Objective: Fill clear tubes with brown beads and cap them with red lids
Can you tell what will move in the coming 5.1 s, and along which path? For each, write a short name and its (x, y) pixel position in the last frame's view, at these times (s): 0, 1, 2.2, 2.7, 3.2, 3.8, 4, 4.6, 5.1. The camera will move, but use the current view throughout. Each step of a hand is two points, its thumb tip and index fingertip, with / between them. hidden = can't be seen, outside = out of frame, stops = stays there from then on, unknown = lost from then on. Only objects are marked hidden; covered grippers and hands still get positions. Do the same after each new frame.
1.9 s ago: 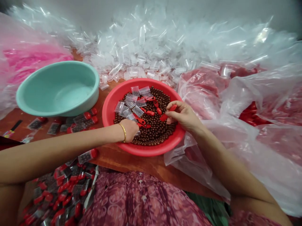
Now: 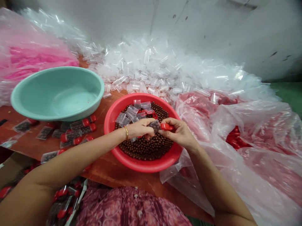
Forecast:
clear plastic tube: (154, 126) (157, 123) (155, 123) (154, 121) (150, 128) (156, 135) (156, 137) (135, 124) hidden
red lid: (166, 127) (171, 117) (164, 119) (158, 117) (155, 127) (160, 134) (161, 136) (143, 122) hidden
left hand: (154, 135)/(156, 129) (158, 132)/(160, 126) (157, 131)/(157, 127) (158, 128)/(157, 125) (152, 136)/(152, 133) (156, 143)/(154, 139) (156, 145)/(153, 142) (139, 132)/(136, 128) (104, 135)/(105, 131)
right hand: (159, 131)/(162, 128) (162, 127)/(161, 121) (162, 123)/(162, 120) (165, 123)/(159, 115) (160, 135)/(152, 123) (170, 119)/(158, 113) (165, 110)/(150, 105) (159, 111)/(150, 112) (148, 131)/(149, 132)

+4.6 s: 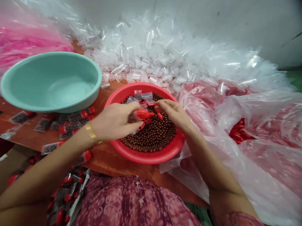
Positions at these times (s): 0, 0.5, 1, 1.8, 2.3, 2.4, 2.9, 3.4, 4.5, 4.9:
clear plastic tube: hidden (131, 127) (137, 130) (136, 135) (154, 124) (157, 122) (158, 118) (155, 115) (151, 112) (150, 117)
red lid: hidden hidden hidden (161, 96) (164, 95) (170, 93) (170, 92) (160, 103) (156, 107) (156, 114)
left hand: (139, 124)/(137, 120) (103, 127)/(103, 123) (132, 130)/(133, 125) (135, 135)/(129, 135) (157, 128)/(155, 126) (157, 128)/(157, 125) (160, 125)/(160, 119) (157, 121)/(157, 117) (153, 120)/(154, 113) (150, 122)/(151, 119)
right hand: (161, 102)/(152, 104) (149, 123)/(149, 124) (145, 129)/(148, 123) (159, 99)/(160, 98) (164, 97)/(162, 104) (169, 95)/(166, 102) (169, 96)/(168, 101) (162, 107)/(163, 109) (162, 119)/(156, 104) (160, 127)/(154, 117)

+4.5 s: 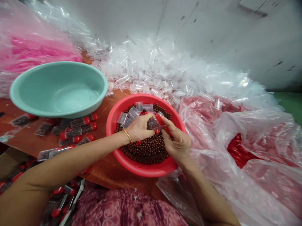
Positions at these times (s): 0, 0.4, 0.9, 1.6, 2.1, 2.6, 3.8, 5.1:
clear plastic tube: (153, 123) (153, 127) (155, 131) (155, 130) (154, 130) (157, 135) hidden hidden
red lid: (159, 119) (158, 125) (162, 131) (161, 128) (158, 128) (163, 135) hidden hidden
left hand: (155, 130)/(156, 124) (152, 132)/(153, 129) (153, 134)/(154, 129) (150, 135)/(153, 132) (152, 132)/(152, 131) (154, 139)/(155, 133) (66, 139)/(63, 135) (156, 137)/(153, 136)
right hand: (164, 130)/(160, 116) (162, 138)/(158, 128) (164, 137)/(162, 125) (161, 134)/(157, 123) (159, 136)/(156, 120) (172, 115)/(158, 117) (160, 117)/(155, 115) (161, 114)/(159, 113)

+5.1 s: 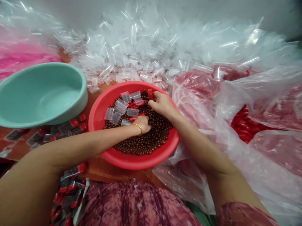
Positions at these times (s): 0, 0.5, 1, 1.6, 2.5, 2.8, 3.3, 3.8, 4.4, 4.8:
clear plastic tube: hidden (142, 116) (134, 109) (133, 114) (135, 123) (139, 129) (104, 119) hidden hidden hidden
red lid: (151, 94) (156, 89) (149, 99) (142, 107) (146, 120) (151, 126) (117, 112) hidden hidden hidden
clear plastic tube: hidden hidden hidden hidden hidden hidden hidden (124, 129) (130, 124) (135, 120)
red lid: hidden hidden hidden hidden hidden hidden hidden (129, 136) (145, 118) (151, 98)
left hand: (150, 127)/(148, 125) (148, 125)/(148, 114) (142, 117)/(145, 107) (143, 120)/(144, 113) (141, 130)/(141, 127) (142, 135)/(143, 132) (116, 124)/(115, 120) (67, 142)/(70, 136) (129, 133)/(129, 135) (151, 124)/(149, 122)
right hand: (150, 102)/(148, 100) (154, 94)/(152, 93) (147, 105)/(151, 106) (150, 113)/(139, 98) (157, 111)/(145, 109) (151, 96)/(137, 95) (131, 115)/(129, 116) (125, 136)/(134, 129) (149, 119)/(145, 116) (152, 104)/(149, 96)

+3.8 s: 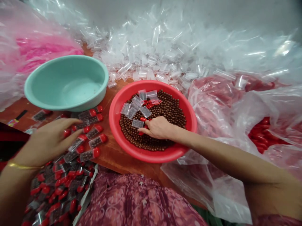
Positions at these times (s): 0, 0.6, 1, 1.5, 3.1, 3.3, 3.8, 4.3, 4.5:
clear plastic tube: (137, 124) (146, 119) (152, 116) (161, 112) (162, 123) (162, 124) (151, 110) (58, 131) (58, 131)
red lid: (142, 132) (159, 116) (168, 97) (175, 96) (168, 123) (168, 124) (157, 107) hidden hidden
red lid: hidden hidden hidden hidden hidden hidden hidden (149, 126) (154, 112)
left hand: (91, 127)/(92, 123) (142, 128)/(141, 131) (163, 124)/(161, 121) (165, 119)/(165, 111) (161, 130)/(161, 127) (160, 131)/(160, 128) (149, 116)/(148, 112) unknown
right hand: (139, 130)/(147, 126) (164, 117)/(159, 115) (169, 103)/(166, 95) (173, 102)/(171, 97) (180, 100)/(165, 98) (174, 92)/(156, 93) (169, 93)/(153, 99) (151, 122)/(150, 122) (157, 115)/(156, 113)

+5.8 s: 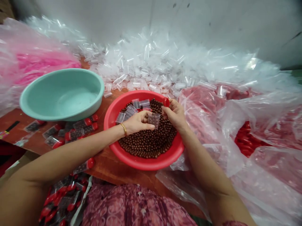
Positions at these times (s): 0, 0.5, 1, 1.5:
clear plastic tube: (154, 120) (149, 116) (147, 120) (145, 127)
red lid: (167, 103) (156, 109) (150, 115) (149, 125)
left hand: (155, 129)/(155, 118) (151, 123)/(152, 115) (151, 125)/(150, 119) (146, 130)/(147, 128)
right hand: (162, 107)/(164, 104) (158, 113)/(153, 104) (156, 123)/(148, 111) (155, 132)/(146, 121)

